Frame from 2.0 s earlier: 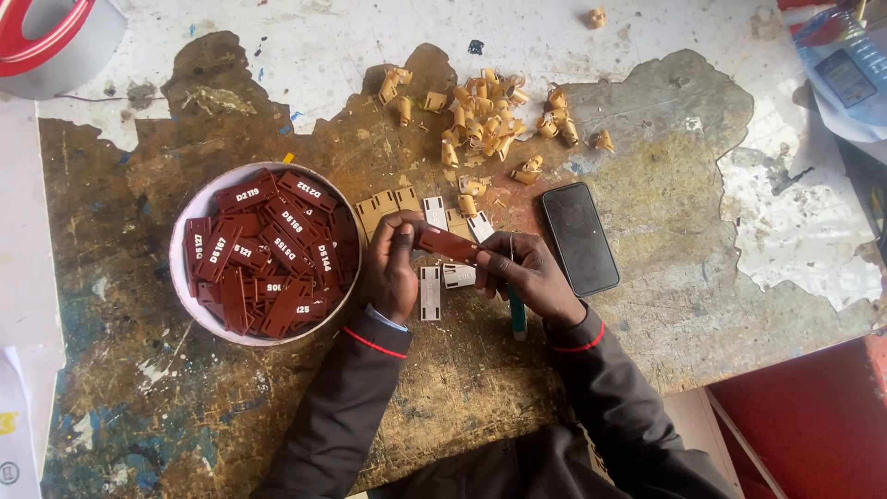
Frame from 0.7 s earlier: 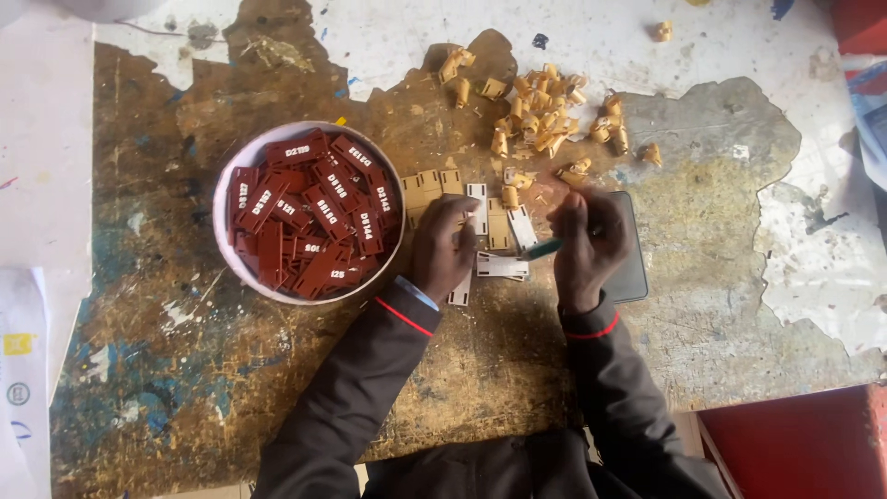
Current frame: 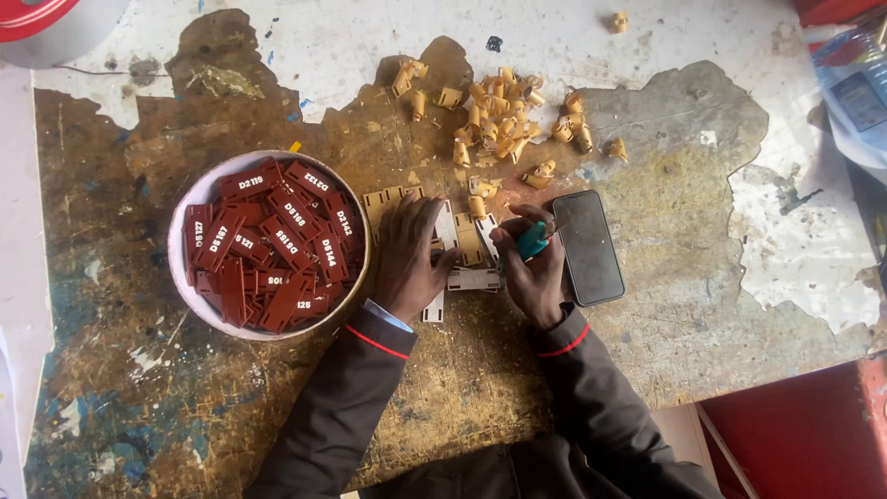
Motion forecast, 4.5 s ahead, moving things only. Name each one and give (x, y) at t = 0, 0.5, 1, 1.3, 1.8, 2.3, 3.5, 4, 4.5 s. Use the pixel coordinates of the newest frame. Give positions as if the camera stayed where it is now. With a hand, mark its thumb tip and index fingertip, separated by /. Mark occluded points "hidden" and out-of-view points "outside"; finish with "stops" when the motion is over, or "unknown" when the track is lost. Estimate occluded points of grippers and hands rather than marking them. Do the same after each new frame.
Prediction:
teal utility knife: (532, 241) (511, 235) (510, 235) (531, 227) (490, 190) (510, 198) (481, 246) stops
maroon numbered tag with white back: (445, 226) (432, 241) (444, 238) (425, 224) (433, 230) (427, 218) (424, 235) stops
left hand: (460, 250)/(442, 197) (447, 236)/(448, 224) (457, 241)/(465, 236) (433, 227)/(439, 219) (441, 229)/(448, 229) (433, 218)/(444, 213) (437, 224)/(443, 221) stops
right hand: (493, 231)/(513, 208) (499, 236)/(494, 214) (483, 236)/(502, 227) (505, 221)/(515, 214) (473, 211)/(472, 195) (479, 194)/(481, 167) (460, 248)/(457, 243) stops

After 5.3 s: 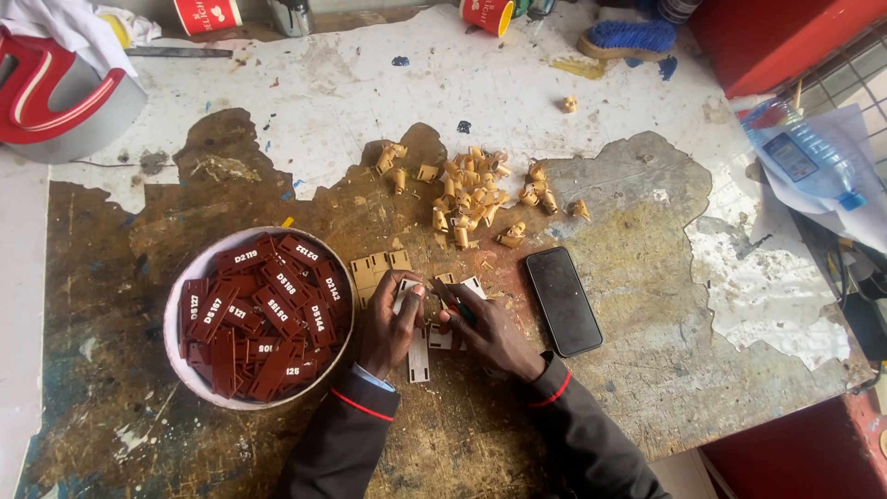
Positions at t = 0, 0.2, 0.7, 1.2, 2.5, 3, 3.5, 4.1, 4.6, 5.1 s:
right hand: (443, 309)/(439, 302) (442, 310)/(437, 303) (436, 311)/(433, 306) (434, 312)/(435, 311) (431, 321)/(429, 314) (436, 321)/(429, 307) (435, 317)/(432, 309) (434, 323)/(436, 318) (439, 332)/(430, 299) (435, 323)/(436, 306)

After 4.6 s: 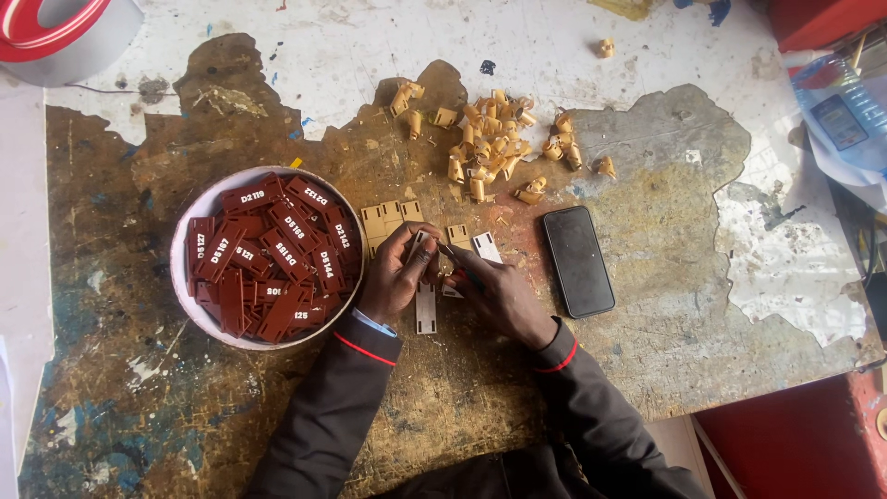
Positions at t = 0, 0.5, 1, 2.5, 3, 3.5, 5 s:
teal utility knife: (464, 270) (464, 260) (467, 260) hidden hidden hidden (543, 256)
maroon numbered tag with white back: (417, 248) (420, 250) (428, 258) (452, 280) (443, 261) (437, 254) (436, 251)
tan backing paper strip: hidden hidden hidden (462, 286) (456, 291) (458, 292) (472, 241)
left hand: (435, 239)/(440, 234) (433, 238)/(444, 241) (428, 240)/(453, 237) (449, 264)/(465, 249) (439, 253)/(456, 238) (434, 243)/(450, 228) (430, 237)/(444, 220)
right hand: (454, 285)/(447, 251) (451, 275)/(453, 258) (457, 276)/(458, 264) (471, 268)/(487, 288) (471, 274)/(491, 290) (475, 275)/(494, 292) (543, 215)/(594, 167)

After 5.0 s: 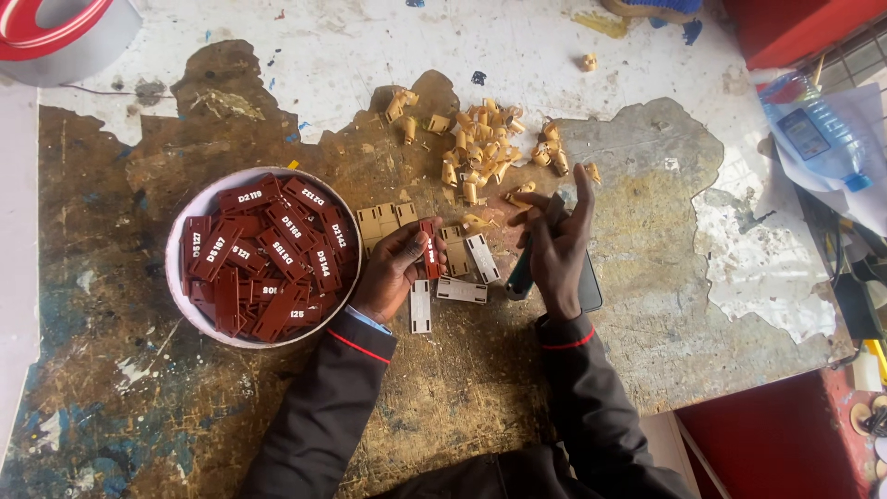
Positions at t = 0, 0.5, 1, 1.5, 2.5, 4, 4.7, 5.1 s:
teal utility knife: (534, 252) (525, 239) (504, 215) (506, 269) (469, 268) (471, 272) (479, 263) (479, 269)
left hand: (424, 235)/(437, 220) (422, 235)/(436, 219) (425, 235)/(437, 220) (414, 227)/(435, 217) (442, 248)/(450, 247) (448, 262)/(441, 233) (435, 252)/(439, 226) (439, 255)/(449, 233)
right hand: (534, 212)/(581, 166) (495, 231)/(500, 222) (509, 222)/(509, 204) (519, 231)/(505, 219) (459, 272)/(458, 268) (456, 277)/(453, 279) (468, 271)/(465, 272) (461, 265)/(461, 273)

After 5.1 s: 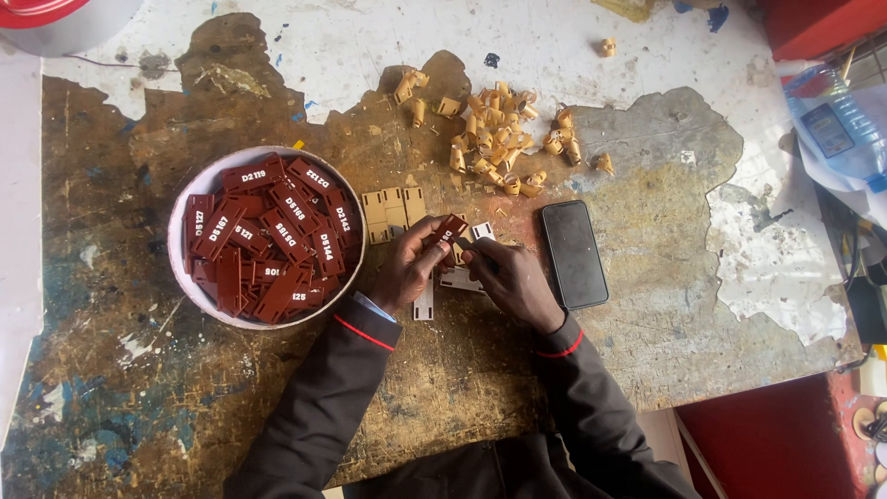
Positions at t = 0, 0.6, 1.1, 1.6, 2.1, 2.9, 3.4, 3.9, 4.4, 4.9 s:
teal utility knife: (485, 259) hidden hidden hidden hidden hidden (468, 245) stops
maroon numbered tag with white back: (446, 236) (447, 239) (447, 240) (446, 244) (445, 240) (433, 226) (426, 217) stops
left hand: (445, 243)/(456, 222) (453, 246)/(462, 219) (453, 247)/(463, 222) (455, 246)/(466, 230) (452, 250)/(464, 224) (444, 234)/(443, 216) (428, 232)/(424, 191) (434, 236)/(427, 183) (438, 234)/(428, 187) (438, 236)/(432, 192)
right hand: (467, 254)/(467, 263) (467, 255)/(467, 259) (466, 257)/(467, 260) (462, 262)/(468, 267) (464, 261)/(468, 269) (492, 239)/(495, 233) (459, 259)/(455, 224) (458, 255)/(452, 223) (460, 256)/(456, 227) (461, 257)/(457, 228)

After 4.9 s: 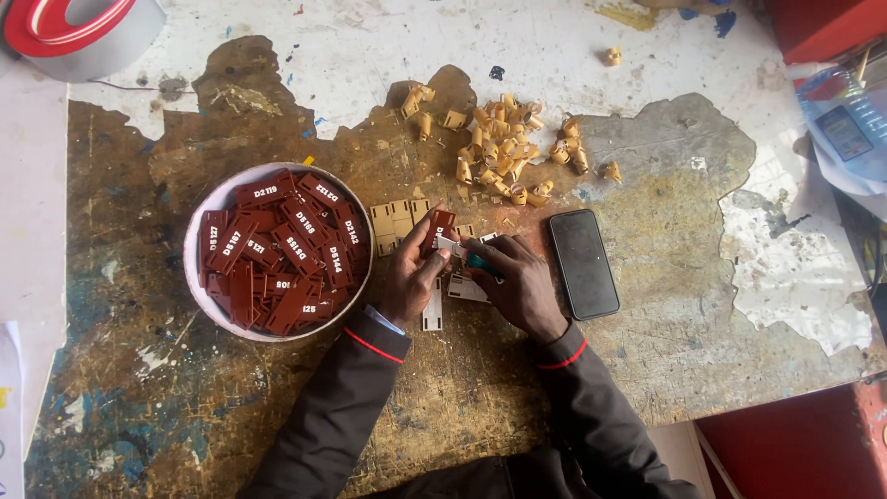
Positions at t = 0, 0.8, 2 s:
right hand: (468, 271)/(463, 242) (477, 258)/(480, 231) (473, 261)/(471, 269)

